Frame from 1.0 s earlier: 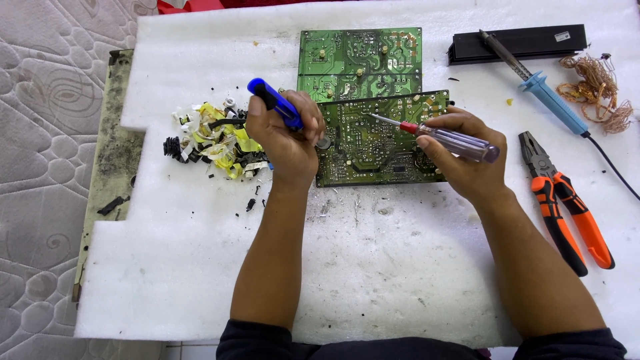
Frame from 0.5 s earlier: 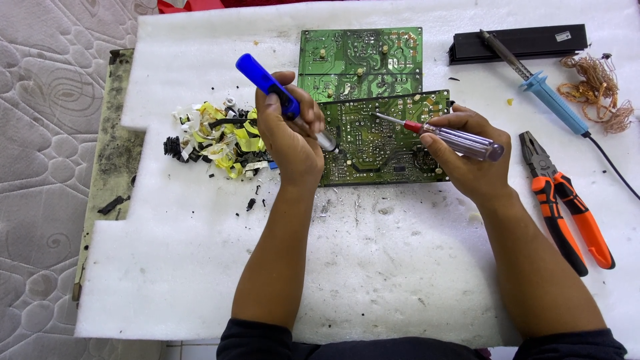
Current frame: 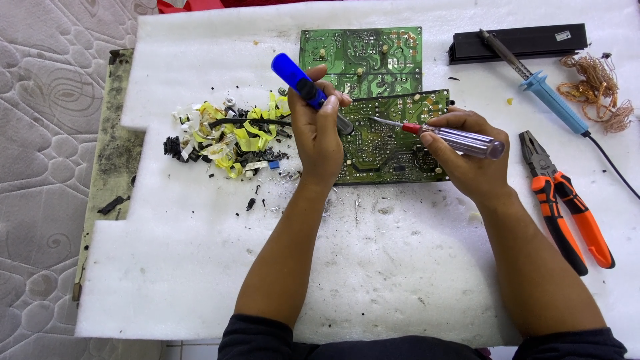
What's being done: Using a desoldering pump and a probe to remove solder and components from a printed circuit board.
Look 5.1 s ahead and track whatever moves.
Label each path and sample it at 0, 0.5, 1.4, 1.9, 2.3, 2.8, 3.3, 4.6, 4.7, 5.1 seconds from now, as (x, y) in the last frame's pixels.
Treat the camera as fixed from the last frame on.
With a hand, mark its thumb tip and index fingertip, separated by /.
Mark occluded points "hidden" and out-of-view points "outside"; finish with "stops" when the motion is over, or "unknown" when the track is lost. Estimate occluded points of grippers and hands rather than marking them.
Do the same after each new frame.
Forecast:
blue desoldering pump: (313, 95) (318, 94) (324, 86) (324, 86) (322, 85) (322, 84) (322, 84) (325, 84) stops
left hand: (332, 100)/(323, 73) (336, 103)/(329, 71) (342, 101)/(336, 68) (343, 101)/(335, 68) (342, 100)/(335, 70) (341, 100)/(334, 70) (341, 100)/(333, 69) (343, 100)/(335, 67) (342, 99)/(334, 67) (346, 95)/(330, 58)
right hand: (424, 135)/(435, 126) (428, 133)/(437, 122) (422, 139)/(430, 130) (424, 137)/(431, 128) (421, 137)/(428, 128) (432, 131)/(441, 124) (424, 133)/(432, 127) (419, 141)/(424, 133) (425, 132)/(433, 124) (420, 139)/(427, 133)

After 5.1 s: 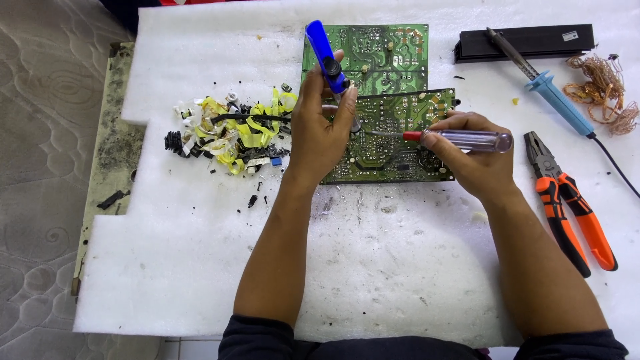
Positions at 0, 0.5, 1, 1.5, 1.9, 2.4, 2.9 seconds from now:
blue desoldering pump: (334, 76) (329, 77) (322, 79) (333, 83) (332, 84) (331, 88) (307, 98)
left hand: (352, 92)/(337, 54) (346, 89)/(337, 57) (338, 88)/(328, 56) (351, 93)/(343, 61) (348, 92)/(344, 65) (339, 92)/(352, 76) (298, 80)/(322, 93)
right hand: (426, 137)/(433, 131) (431, 133)/(439, 125) (432, 135)/(439, 126) (437, 132)/(445, 124) (435, 134)/(443, 123) (423, 148)/(432, 136) (432, 135)/(445, 126)

